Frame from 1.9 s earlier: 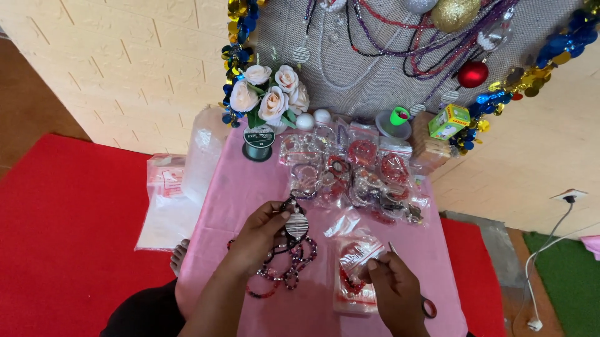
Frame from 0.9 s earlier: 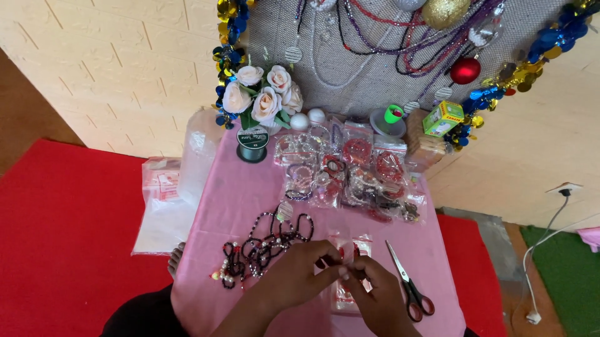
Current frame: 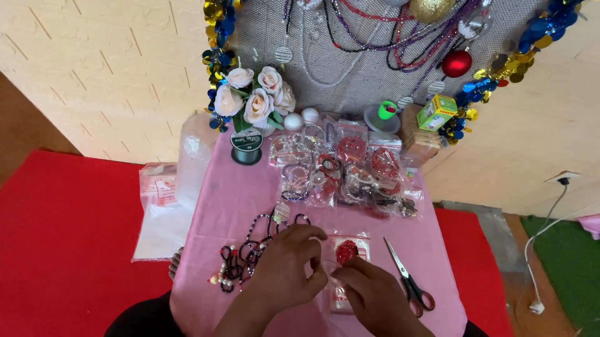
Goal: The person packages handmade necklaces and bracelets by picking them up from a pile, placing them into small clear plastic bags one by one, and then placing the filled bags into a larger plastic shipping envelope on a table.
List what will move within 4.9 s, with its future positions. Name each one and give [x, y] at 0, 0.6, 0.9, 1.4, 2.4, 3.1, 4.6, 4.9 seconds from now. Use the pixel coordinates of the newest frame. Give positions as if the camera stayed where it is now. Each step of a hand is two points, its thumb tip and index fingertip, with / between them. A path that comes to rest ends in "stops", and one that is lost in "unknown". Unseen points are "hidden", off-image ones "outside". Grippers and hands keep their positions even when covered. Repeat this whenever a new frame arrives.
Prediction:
small clear zip bag: [331, 268] [343, 269] [339, 270] [322, 253] [321, 254] [323, 255] [322, 239] [323, 241]
red bead necklace: [347, 253] [347, 253] [347, 253] [347, 253] [344, 256] [364, 254] [259, 235] [266, 236]
left hand: [318, 269]/[311, 267] [341, 292]/[345, 259] [340, 299]/[348, 260] [332, 275]/[330, 242] [329, 276]/[327, 244] [330, 278]/[329, 244] [336, 257]/[329, 227] [333, 253]/[325, 236]
right hand: [347, 288]/[336, 279] [353, 282]/[356, 285] [353, 293]/[349, 293] [361, 264]/[373, 254] [343, 267]/[358, 262] [372, 264]/[369, 259] [334, 229]/[329, 214] [334, 232]/[331, 215]

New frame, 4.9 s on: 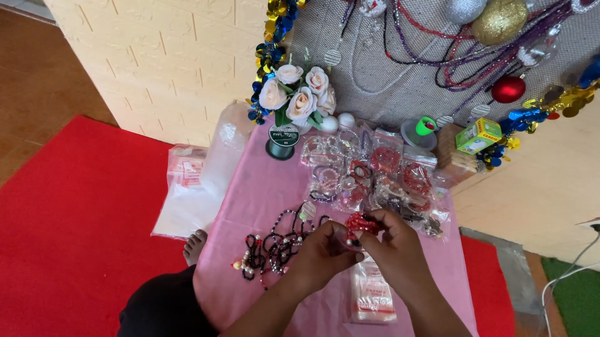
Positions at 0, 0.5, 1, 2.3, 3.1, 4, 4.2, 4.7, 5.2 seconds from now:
red bead necklace: [361, 227] [356, 227] [354, 234] [354, 245] [356, 251] [354, 252] [354, 251] [351, 259] [349, 259]
left hand: [356, 259]/[350, 240] [349, 254]/[347, 229] [348, 257]/[350, 223] [350, 253]/[353, 221] [344, 260]/[349, 233] [349, 266]/[351, 242] [347, 262]/[352, 234] [347, 250]/[345, 249] [344, 247]/[348, 243]
right hand: [361, 238]/[359, 220] [361, 240]/[358, 224] [359, 246]/[351, 227] [368, 244]/[356, 231] [369, 241]/[366, 239] [367, 242]/[365, 241] [366, 242]/[364, 236] [363, 248]/[360, 241] [375, 241]/[369, 241]

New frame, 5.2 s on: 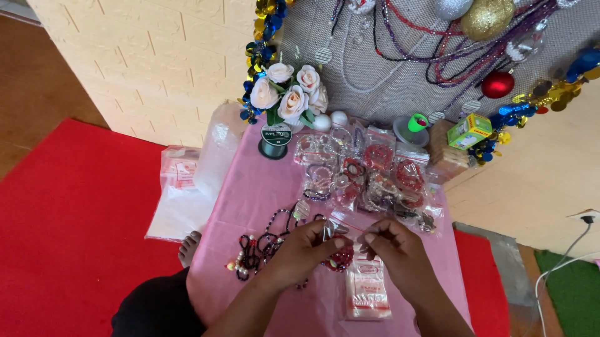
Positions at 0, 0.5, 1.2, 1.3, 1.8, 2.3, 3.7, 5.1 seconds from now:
small clear zip bag: [340, 240] [341, 249] [341, 257] [341, 258] [342, 262] [341, 263] [339, 260] [342, 241]
red bead necklace: [339, 256] [341, 259] [342, 265] [342, 267] [342, 271] [341, 274] [338, 269] [338, 257]
left hand: [340, 244]/[344, 240] [342, 258]/[348, 243] [343, 266]/[352, 252] [342, 268]/[354, 253] [339, 273]/[353, 255] [340, 277]/[351, 263] [338, 269]/[353, 251] [335, 255]/[341, 237]
right hand: [371, 238]/[365, 238] [367, 242]/[362, 242] [363, 246]/[356, 241] [360, 246]/[356, 240] [361, 246]/[354, 241] [357, 248]/[348, 240] [358, 245]/[350, 242] [371, 239]/[364, 242]

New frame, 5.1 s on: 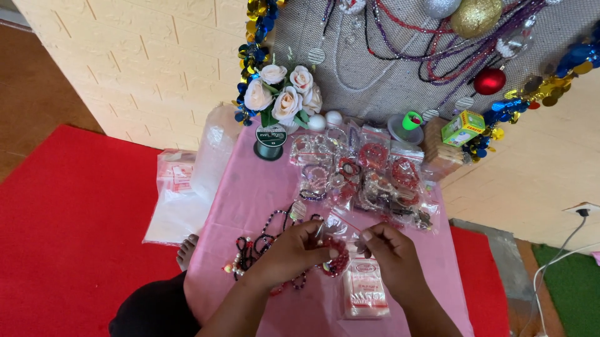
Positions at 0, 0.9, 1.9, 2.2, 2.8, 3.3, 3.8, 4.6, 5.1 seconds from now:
small clear zip bag: [337, 241] [347, 223] [303, 201] [292, 194] [289, 178] stops
red bead necklace: [334, 256] [344, 234] [302, 212] [290, 198] [289, 181] stops
black bead necklace with striped pendant: [294, 221] [294, 221] [294, 221] [294, 221] [294, 221] [294, 221] [310, 222] [418, 210] [381, 227]
left hand: [331, 254]/[337, 237] [329, 246]/[329, 216] [298, 227]/[299, 208] [285, 212]/[284, 190] [280, 187]/[270, 161] [284, 201]/[291, 181] [298, 214]/[297, 211] [399, 225]/[394, 207] [335, 216]/[330, 212]
right hand: [367, 238]/[360, 241] [360, 240]/[355, 231] [347, 285]/[347, 258] [340, 288]/[345, 256] [341, 289]/[345, 262] [342, 289]/[346, 260] [343, 288]/[347, 258] [347, 273]/[350, 235] [402, 252]/[384, 241]

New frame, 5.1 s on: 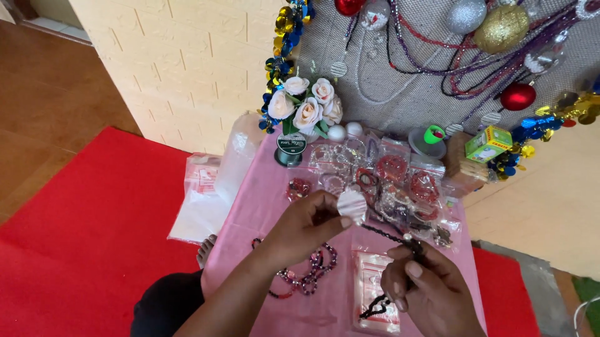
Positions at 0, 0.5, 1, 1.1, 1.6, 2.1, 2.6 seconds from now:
black bead necklace with striped pendant: [386, 236] [430, 262] [424, 257] [418, 254] [432, 245] [455, 240] [403, 247]
pink and black necklace with green bead: [294, 227] [300, 227] [357, 246] [370, 249] [398, 244] [409, 268] [397, 256]
left hand: [345, 224]/[340, 219] [286, 229]/[282, 227] [363, 233]/[369, 223] [373, 231]/[384, 220] [353, 246]/[372, 226] [339, 265]/[355, 250] [324, 249]/[328, 241]
right hand: [413, 265]/[394, 252] [435, 273]/[416, 238] [420, 268]/[415, 224] [411, 264]/[407, 216] [430, 263]/[422, 208] [461, 261]/[448, 207] [414, 239]/[400, 215]

